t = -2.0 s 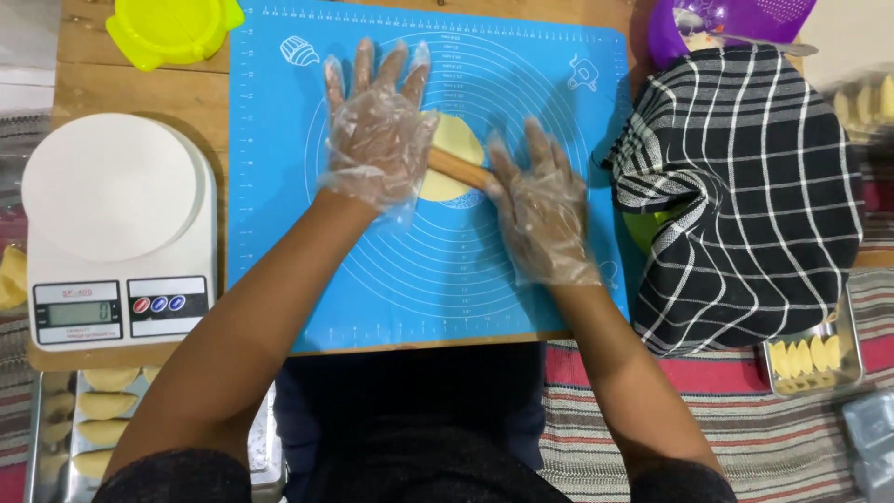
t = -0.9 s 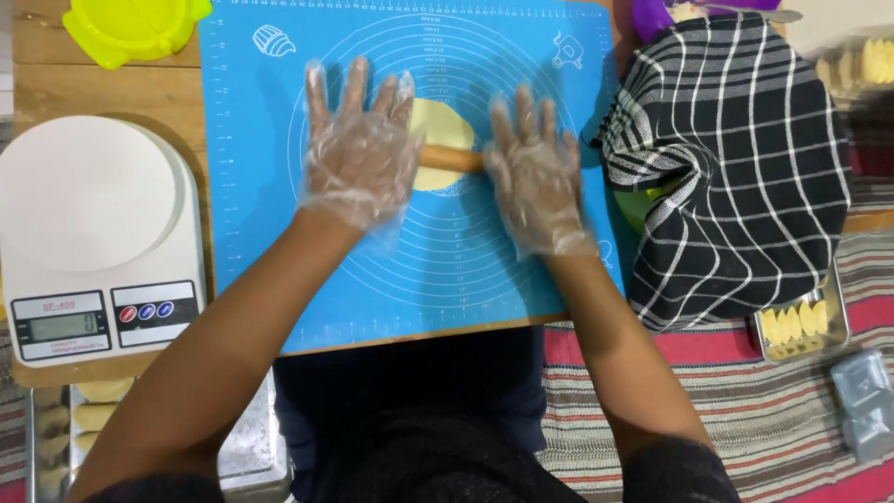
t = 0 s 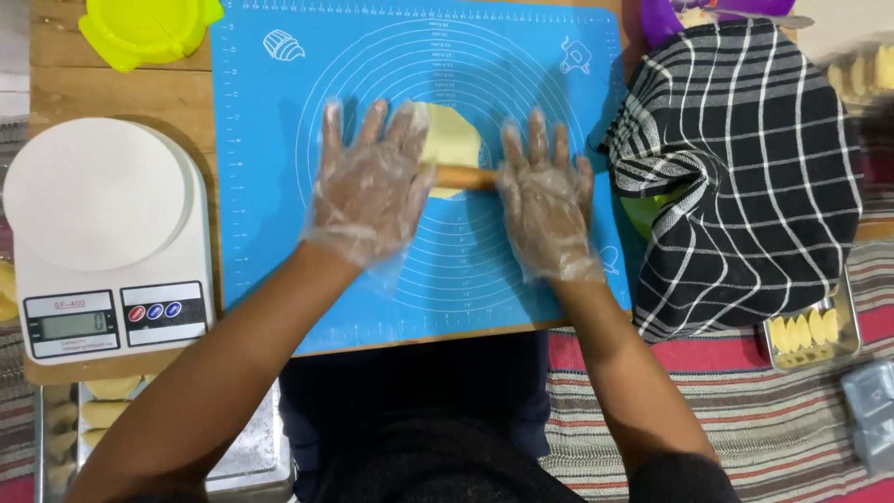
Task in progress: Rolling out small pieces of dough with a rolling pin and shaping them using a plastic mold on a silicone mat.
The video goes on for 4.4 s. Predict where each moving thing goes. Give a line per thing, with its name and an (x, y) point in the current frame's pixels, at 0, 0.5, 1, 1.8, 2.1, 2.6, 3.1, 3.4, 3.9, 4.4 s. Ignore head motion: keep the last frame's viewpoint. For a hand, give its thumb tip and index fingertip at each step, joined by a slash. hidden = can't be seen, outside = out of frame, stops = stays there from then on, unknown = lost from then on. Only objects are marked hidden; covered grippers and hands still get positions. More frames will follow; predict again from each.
wooden rolling pin: (462, 177) (465, 186) (469, 133) (473, 172) (472, 134) (463, 167) (449, 110) (451, 143) (449, 105) (437, 159)
left hand: (431, 168)/(422, 112) (422, 192)/(428, 124) (439, 72)/(421, 6) (445, 153)/(440, 87) (441, 76)/(421, 13) (426, 154)/(401, 95) (384, 46)/outside (399, 106)/(376, 40) (370, 44)/outside (386, 135)/(385, 73)
right hand: (503, 169)/(512, 121) (505, 191)/(521, 135) (506, 79)/(528, 33) (506, 154)/(522, 101) (505, 83)/(525, 34) (498, 138)/(500, 86) (467, 25)/outside (480, 86)/(496, 33) (452, 26)/outside (464, 143)/(492, 88)

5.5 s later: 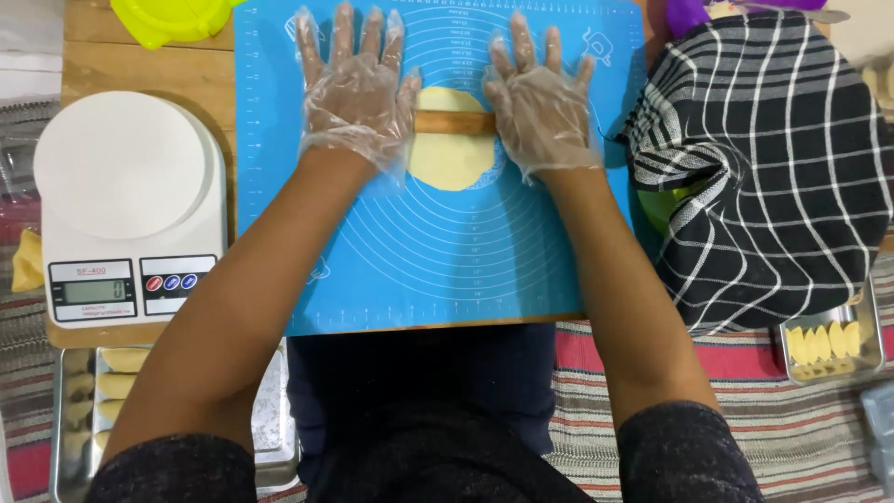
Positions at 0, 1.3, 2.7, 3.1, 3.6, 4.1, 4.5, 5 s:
wooden rolling pin: (461, 123) (474, 131) (459, 130) (431, 89) (439, 103) (440, 88) (441, 88) (453, 126)
left hand: (418, 76)/(397, 16) (460, 86)/(445, 25) (421, 102)/(381, 49) (370, 31)/outside (414, 75)/(382, 4) (404, 42)/outside (415, 49)/outside (435, 142)/(443, 80)
right hand: (492, 83)/(496, 35) (518, 104)/(546, 58) (489, 83)/(491, 29) outside (445, 31)/outside (443, 12)/outside (443, 25)/outside (481, 121)/(499, 60)

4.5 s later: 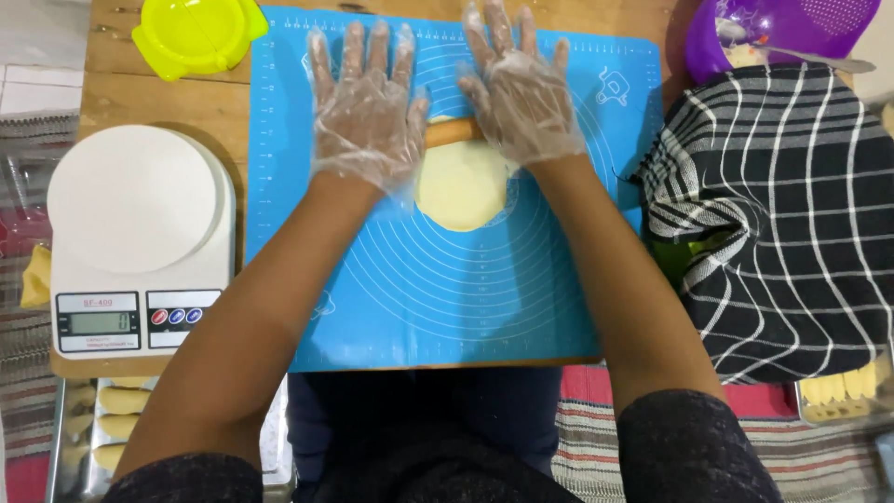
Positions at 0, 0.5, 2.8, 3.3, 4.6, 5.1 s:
wooden rolling pin: (453, 131) (464, 171) (441, 218) (459, 178) (442, 195) (457, 179)
left hand: (428, 94)/(406, 29) (445, 188)/(455, 127) (378, 145)/(409, 95) (439, 87)/(445, 27) (324, 175)/(345, 70) (435, 157)/(420, 99)
right hand: (457, 72)/(470, 11) (492, 167)/(512, 107) (481, 252)/(508, 196) (518, 184)/(559, 138) (486, 166)/(531, 111) (493, 131)/(497, 78)

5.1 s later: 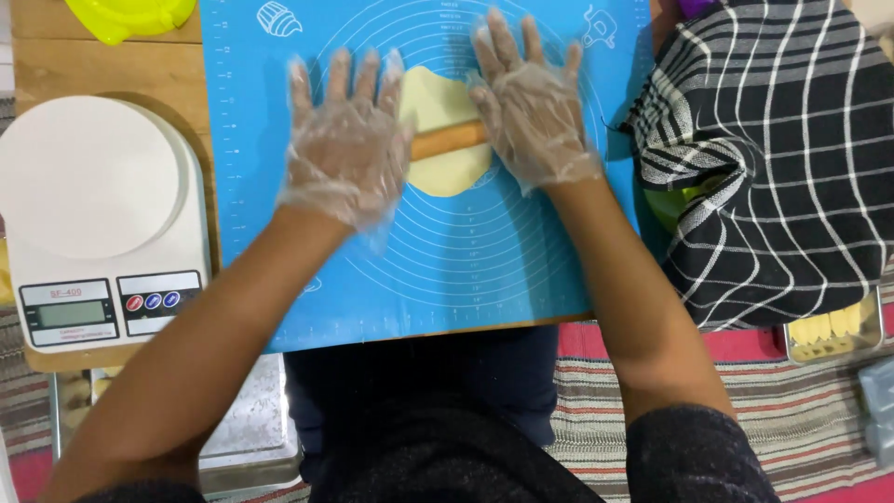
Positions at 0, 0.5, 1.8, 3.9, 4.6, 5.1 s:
wooden rolling pin: (440, 141) (473, 194) (498, 205) (471, 146) (482, 55) (469, 42)
left hand: (415, 118)/(394, 53) (435, 202)/(435, 139) (442, 157)/(431, 87) (424, 89)/(419, 23) outside outside/(293, 15)
right hand: (476, 86)/(477, 25) (504, 163)/(522, 104) (501, 139)/(530, 77) (503, 135)/(519, 120) (520, 52)/(547, 7) (491, 92)/(503, 81)

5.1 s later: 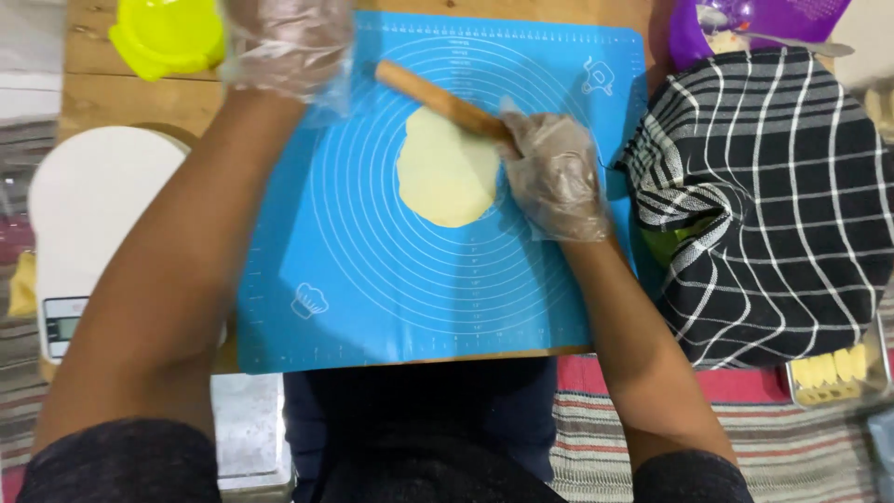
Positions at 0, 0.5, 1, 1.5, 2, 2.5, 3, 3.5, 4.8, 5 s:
wooden rolling pin: (465, 113) (582, 128) (582, 160) stops
flat round piece of dough: (447, 166) (447, 166) (453, 177) (452, 178) (450, 178) (456, 196) (605, 231) (534, 196) (490, 157) (490, 159)
lime green plastic dumpling mold: (172, 34) (205, 31) (214, 26) (324, 105) (327, 149) (347, 137) (509, 209) (534, 227) stops
left hand: (320, 46)/(311, 67) (219, 37)/(169, 24) (266, 58)/(181, 36) (368, 139)/(304, 28) (363, 175)/(313, 78) (392, 158)/(344, 60) (517, 169)/(523, 107) (500, 202)/(508, 171) (469, 125)/(468, 116) (475, 116)/(471, 112)
right hand: (491, 140)/(503, 131) (595, 111)/(586, 126) (459, 140)/(469, 131) (459, 139)/(460, 132) (472, 149)/(460, 123) (495, 159)/(488, 155) (582, 199)/(591, 182) (548, 172)/(547, 164) (500, 102)/(499, 91) (516, 96)/(514, 88)

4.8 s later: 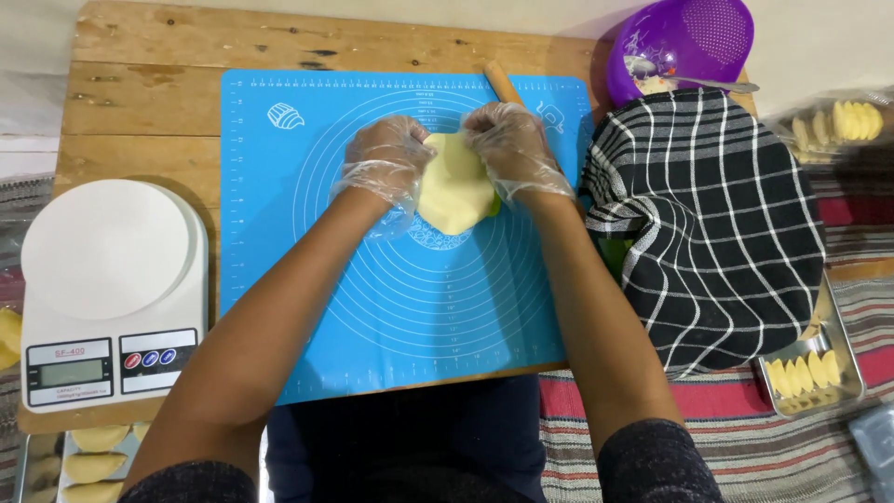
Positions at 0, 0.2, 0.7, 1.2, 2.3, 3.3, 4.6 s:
flat round piece of dough: (455, 183) (456, 184) (461, 187) (456, 194) (429, 202) (434, 178) (559, 68)
lime green plastic dumpling mold: (493, 205) (493, 205) (486, 195) (502, 211) (591, 149) (543, 78) outside
metal spoon: (708, 82) (708, 82) (708, 82) (708, 82) hidden (685, 56) (693, 44)
left hand: (433, 154)/(431, 147) (436, 146)/(433, 143) (409, 207)/(432, 159) (417, 212)/(445, 135) (366, 158)/(421, 126) (371, 111)/(428, 96) outside
right hand: (459, 133)/(458, 124) (473, 128)/(471, 121) (480, 226)/(489, 151) (476, 227)/(489, 147) (723, 60)/(690, 88) (702, 62)/(707, 65) (685, 57)/(698, 43)

